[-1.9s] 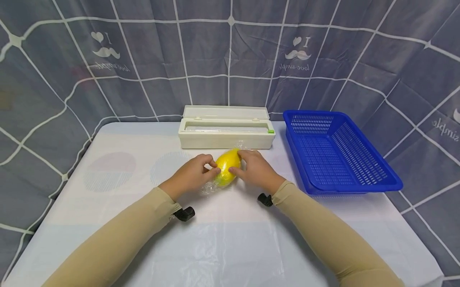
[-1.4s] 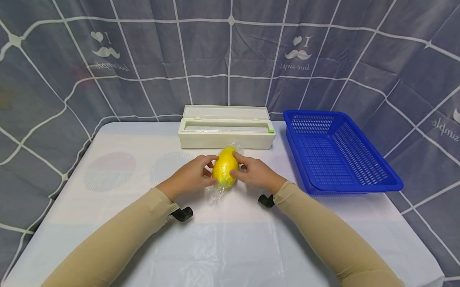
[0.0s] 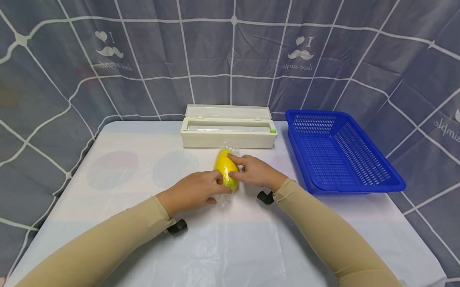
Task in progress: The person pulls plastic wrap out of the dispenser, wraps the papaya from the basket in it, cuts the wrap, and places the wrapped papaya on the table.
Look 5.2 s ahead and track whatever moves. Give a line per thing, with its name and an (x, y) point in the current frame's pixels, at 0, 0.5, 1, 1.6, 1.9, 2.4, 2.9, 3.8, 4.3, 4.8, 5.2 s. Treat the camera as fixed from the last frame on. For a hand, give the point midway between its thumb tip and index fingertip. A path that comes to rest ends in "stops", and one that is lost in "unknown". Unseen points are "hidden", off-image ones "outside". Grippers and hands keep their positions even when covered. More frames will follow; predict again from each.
left hand: (220, 198) (219, 199) (218, 195) (218, 184) (220, 179) (220, 175) (223, 174) (225, 172) (224, 171) (223, 167) (222, 166)
right hand: (225, 164) (225, 164) (225, 164) (224, 164) (225, 161) (224, 180) (228, 173) (229, 168) (227, 172) (225, 166) (225, 165)

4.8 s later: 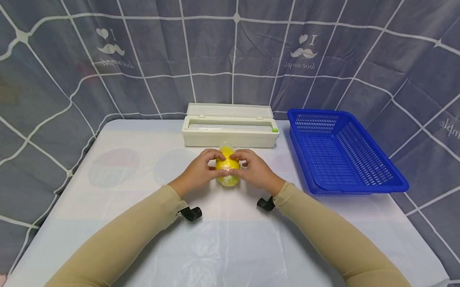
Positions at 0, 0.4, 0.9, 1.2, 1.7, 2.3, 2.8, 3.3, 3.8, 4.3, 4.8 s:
yellow papaya in plastic wrap: (228, 167) (227, 168) (227, 169) (226, 169) (226, 169) (228, 169) (233, 171) (236, 172) (236, 174) (237, 173) (234, 170)
left hand: (224, 167) (223, 166) (223, 166) (220, 162) (220, 163) (224, 165) (226, 170) (224, 168) (225, 162) (224, 171) (224, 193)
right hand: (226, 166) (226, 164) (226, 162) (223, 163) (224, 162) (232, 159) (237, 160) (241, 170) (237, 162) stops

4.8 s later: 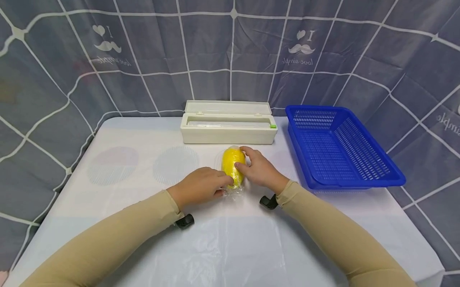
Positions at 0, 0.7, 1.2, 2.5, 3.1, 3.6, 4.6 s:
left hand: (223, 189) (223, 180) (221, 173) (226, 166) (226, 166) (227, 165) (227, 158)
right hand: (235, 156) (234, 167) (230, 176) (234, 167) (234, 166) (233, 164) (232, 161)

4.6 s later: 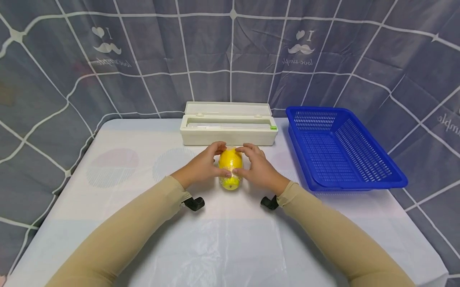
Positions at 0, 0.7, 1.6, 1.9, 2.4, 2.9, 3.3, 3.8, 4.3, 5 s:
left hand: (226, 159) (228, 160) (227, 164) (225, 162) (225, 164) (227, 164) (228, 162) (227, 160) (226, 159) (215, 160)

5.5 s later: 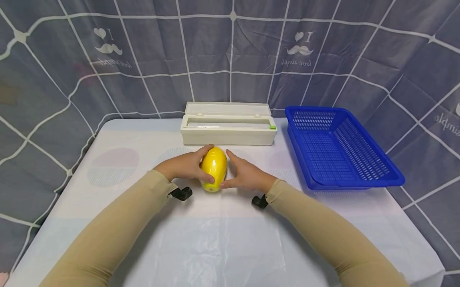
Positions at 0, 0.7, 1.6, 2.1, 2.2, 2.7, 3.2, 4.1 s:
yellow papaya in plastic wrap: (214, 168) (224, 167) (226, 169) stops
left hand: (213, 162) (219, 162) (220, 167) stops
right hand: (220, 167) (229, 166) (233, 169) stops

